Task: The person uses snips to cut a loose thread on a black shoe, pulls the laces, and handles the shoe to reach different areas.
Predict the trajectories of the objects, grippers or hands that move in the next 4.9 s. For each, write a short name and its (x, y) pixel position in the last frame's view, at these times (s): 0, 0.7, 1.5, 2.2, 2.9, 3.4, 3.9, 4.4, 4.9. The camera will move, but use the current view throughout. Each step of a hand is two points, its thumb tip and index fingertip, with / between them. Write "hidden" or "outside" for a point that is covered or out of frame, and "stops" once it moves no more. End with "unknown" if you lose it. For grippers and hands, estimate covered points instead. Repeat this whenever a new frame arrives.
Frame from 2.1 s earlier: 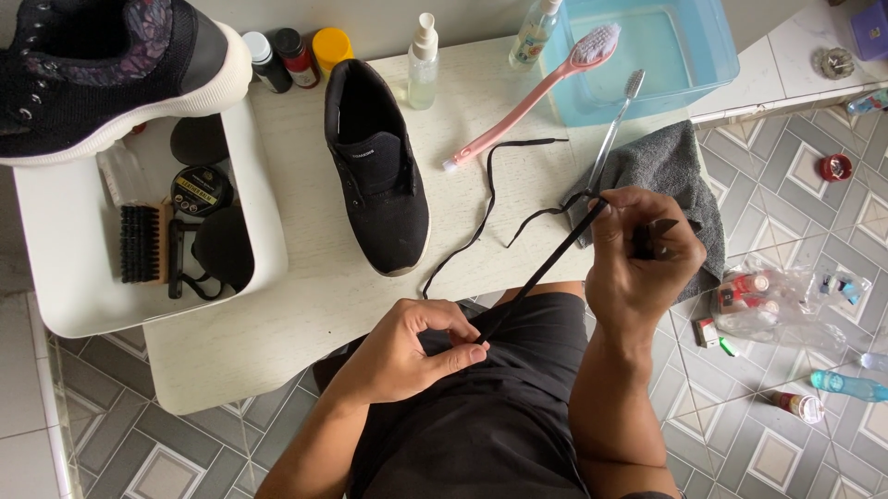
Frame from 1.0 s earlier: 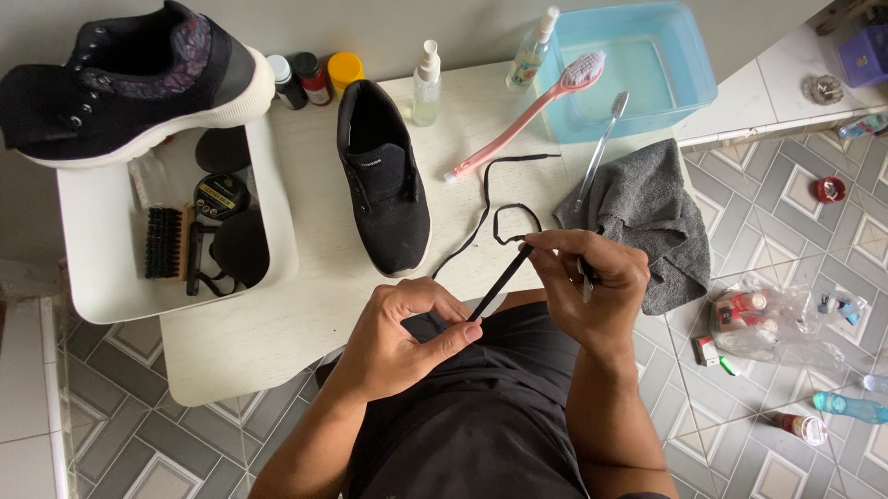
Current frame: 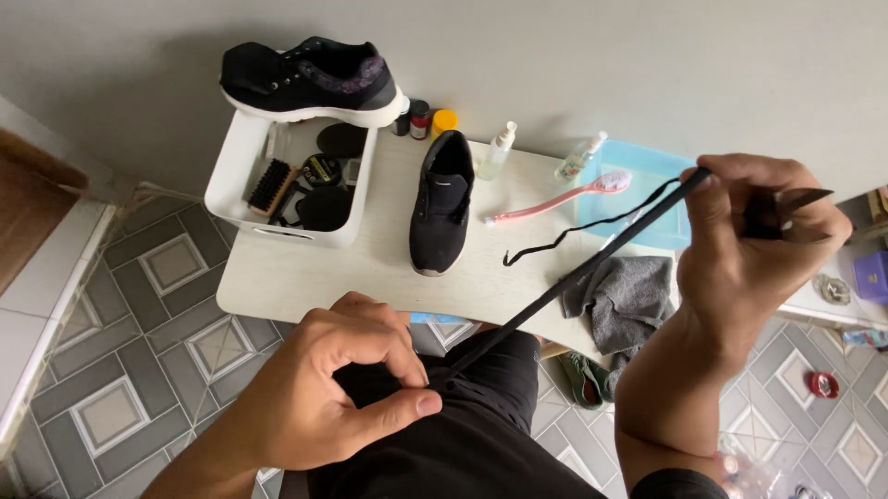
black shoelace: (569, 281) (511, 241) (489, 231) (465, 228) (519, 242) (504, 218) (490, 227) (527, 225) (518, 223)
black thread snips: (780, 213) (661, 215) (655, 223) (510, 249) (599, 241) (600, 228) (543, 227) (631, 215) (661, 219)
left hand: (439, 404)/(412, 399) (395, 296)/(394, 305) (343, 271)/(345, 272) (460, 246)/(464, 251) (473, 267)/(477, 279) (464, 244)/(469, 262) (482, 235)/(485, 254) (464, 249)/(468, 270) (419, 230)/(422, 254)
right hand: (692, 163)/(695, 170) (618, 193)/(616, 190) (629, 197)/(628, 192) (473, 257)/(471, 238) (564, 229)/(562, 219) (573, 222)/(571, 206) (507, 227)/(502, 221) (601, 197)/(598, 196) (630, 205)/(626, 204)

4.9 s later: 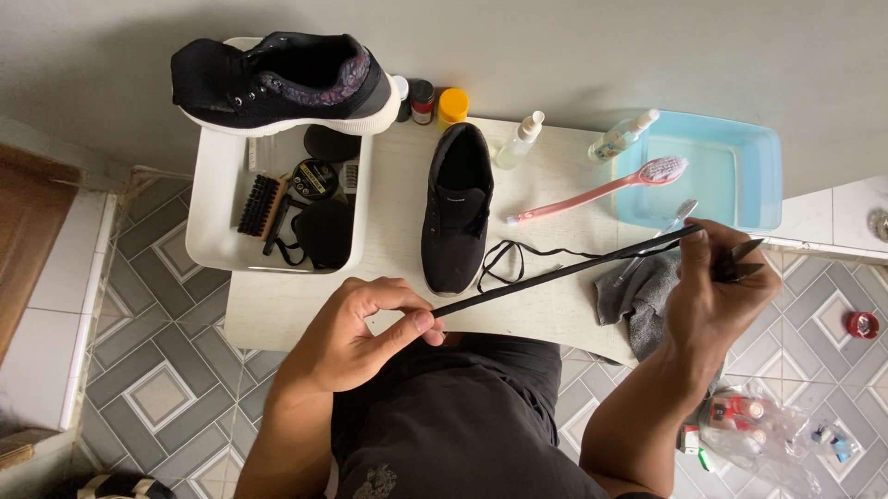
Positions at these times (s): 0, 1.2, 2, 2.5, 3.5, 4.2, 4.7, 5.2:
black shoelace: (555, 274) (497, 284) (512, 292) (487, 305) (401, 371) (463, 363) (332, 360) (452, 362)
black thread snips: (737, 261) (597, 291) (559, 342) (544, 324) (557, 257) stops
left hand: (436, 319)/(442, 340) (412, 325)/(407, 305) (501, 436)/(502, 366) (462, 355)/(481, 335) (309, 369)/(353, 384) (460, 416)/(492, 341) (346, 363)/(367, 371) (479, 396)/(455, 375)
right hand: (694, 232)/(688, 227) (565, 276)/(563, 272) (518, 330)/(515, 324) (518, 324)/(515, 303) (452, 339)/(454, 286) (474, 407)/(449, 400) (397, 409)/(397, 384) (477, 365)/(458, 361)

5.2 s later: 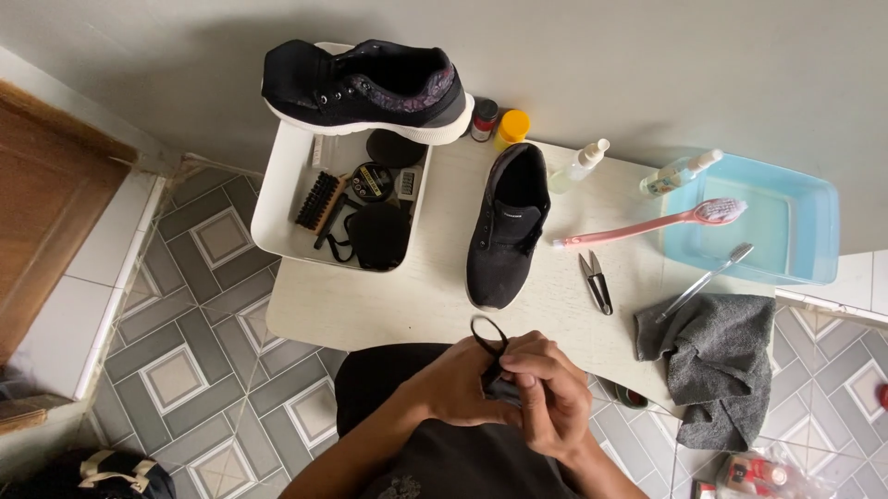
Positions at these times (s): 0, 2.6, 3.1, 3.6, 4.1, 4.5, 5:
black shoelace: (497, 371) (358, 244) stops
dark round pad: (379, 234) (326, 178) (309, 162) (296, 173) (294, 182) stops
left hand: (521, 409)/(492, 386) (309, 167)/(300, 148) (305, 186)/(303, 154) (293, 198)/(301, 168) (329, 202)/(315, 182) (477, 317)/(490, 287) (517, 240)/(497, 188)

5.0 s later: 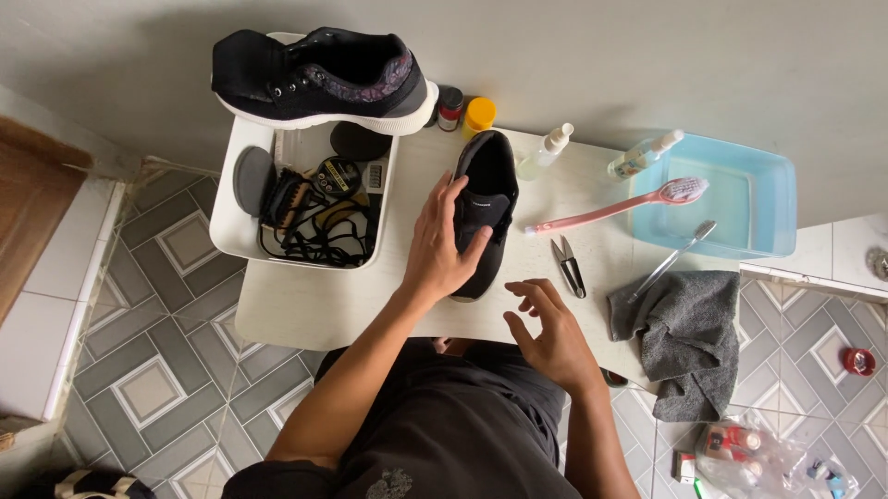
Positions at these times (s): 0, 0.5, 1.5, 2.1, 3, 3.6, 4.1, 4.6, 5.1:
black sneaker: (484, 212) (494, 270) (512, 264) (500, 267) (450, 282) (431, 294) (440, 287) (452, 285) (458, 286)
left hand: (488, 228)/(465, 177) (490, 251)/(470, 252) (550, 381)/(547, 381) (513, 345)/(444, 235) (455, 334)/(472, 273) (448, 375)/(441, 288) (474, 364)/(469, 279) (483, 356)/(469, 282) (478, 347)/(457, 263)
right hand: (509, 317)/(508, 288) (501, 319)/(532, 268) (557, 323)/(568, 272) (538, 348)/(564, 279) (577, 329)/(575, 311) (545, 325)/(549, 296) (534, 352)/(518, 328) (531, 336)/(529, 340) (549, 326)/(549, 331)

